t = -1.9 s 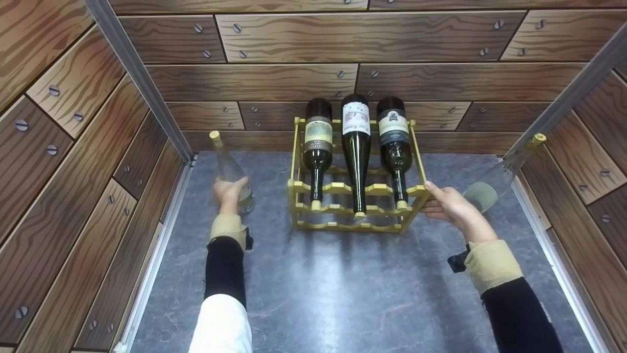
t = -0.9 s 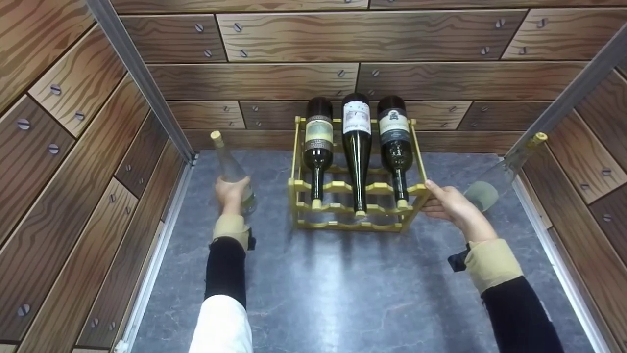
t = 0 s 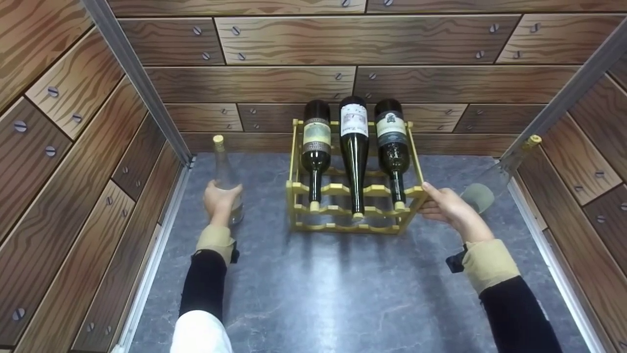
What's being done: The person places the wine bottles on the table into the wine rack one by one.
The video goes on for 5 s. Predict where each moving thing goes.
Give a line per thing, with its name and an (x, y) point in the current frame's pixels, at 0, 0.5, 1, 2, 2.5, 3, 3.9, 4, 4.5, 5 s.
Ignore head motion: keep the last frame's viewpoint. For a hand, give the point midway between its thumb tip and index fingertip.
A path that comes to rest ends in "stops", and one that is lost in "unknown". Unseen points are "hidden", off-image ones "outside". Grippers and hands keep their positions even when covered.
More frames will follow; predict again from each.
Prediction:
clear glass bottle with white and yellow label: (228, 184) (225, 181) (228, 172) (253, 165) (265, 163) (274, 167) (294, 179) (294, 179) (293, 179) (299, 180)
left hand: (243, 188) (239, 184) (243, 178) (269, 166) (275, 167) (283, 170) (295, 175) (294, 173) (294, 173) (304, 172)
right hand: (427, 195) (427, 195) (428, 195) (428, 195) (428, 195) (428, 195) (429, 195) (430, 193) (433, 156) (372, 166)

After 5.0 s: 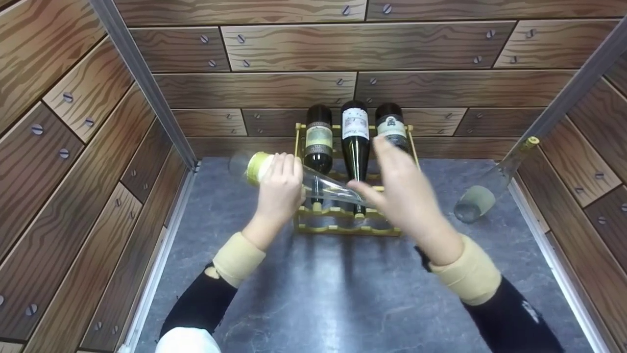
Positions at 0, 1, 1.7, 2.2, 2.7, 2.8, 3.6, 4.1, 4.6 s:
clear glass bottle with white and yellow label: (302, 181) (303, 180) (307, 178) (309, 178) (311, 177) (311, 177) (317, 166) (330, 157) (342, 149)
left hand: (306, 174) (315, 170) (318, 170) (320, 170) (324, 168) (325, 167) (328, 163) (316, 155) (303, 164)
right hand: (371, 166) (353, 200) (356, 219) (355, 223) (357, 220) (358, 219) (364, 212) (375, 205) (385, 203)

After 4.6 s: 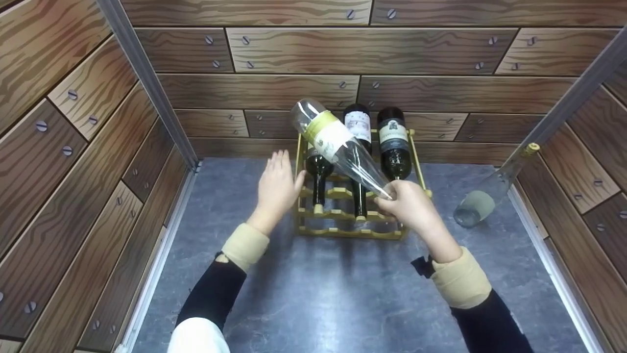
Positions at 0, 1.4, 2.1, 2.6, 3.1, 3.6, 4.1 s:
clear glass bottle with white and yellow label: (345, 152) (420, 187) (449, 226) (427, 252) (426, 253) (421, 239) (406, 225)
left hand: (305, 166) (309, 188) stops
right hand: (387, 206) (449, 254) (496, 290) (484, 307) (480, 309) (456, 292) (430, 275)

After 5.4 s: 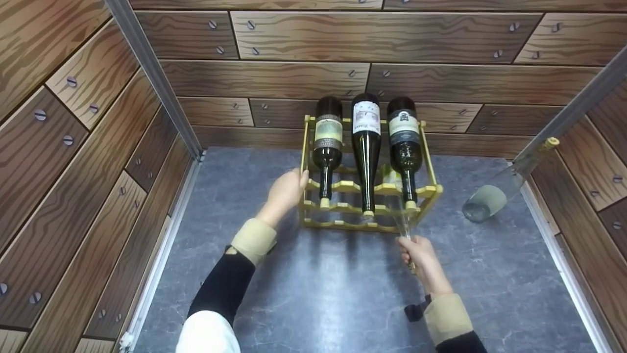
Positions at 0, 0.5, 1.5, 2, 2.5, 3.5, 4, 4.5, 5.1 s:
clear glass bottle with white and yellow label: (400, 201) (397, 193) (395, 187) stops
right hand: (405, 244) (400, 232) (397, 219) (395, 216) (393, 219) (396, 227) (396, 223) stops

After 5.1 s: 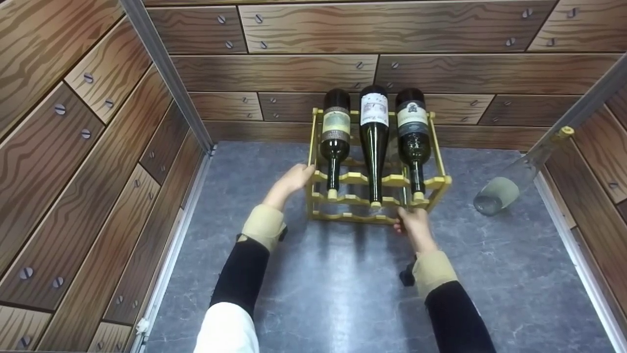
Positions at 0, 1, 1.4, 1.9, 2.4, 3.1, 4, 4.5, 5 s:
right hand: (404, 213) (404, 213) (403, 215) (407, 223) (404, 222) (407, 222) (472, 241) (515, 235) (533, 208)

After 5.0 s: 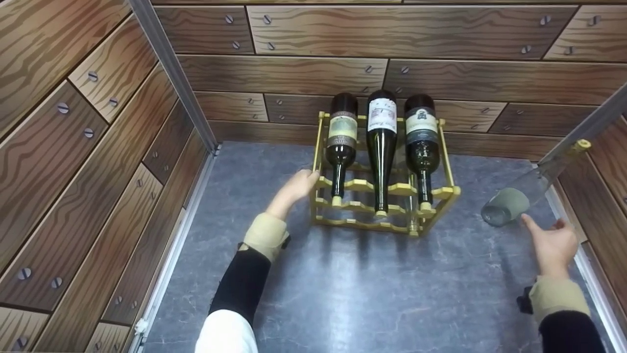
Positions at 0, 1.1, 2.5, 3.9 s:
clear glass bottle with pale label and yellow cork: (530, 187) (530, 187) (523, 200) (519, 204)
right hand: (544, 221) (544, 192) (517, 196) (514, 206)

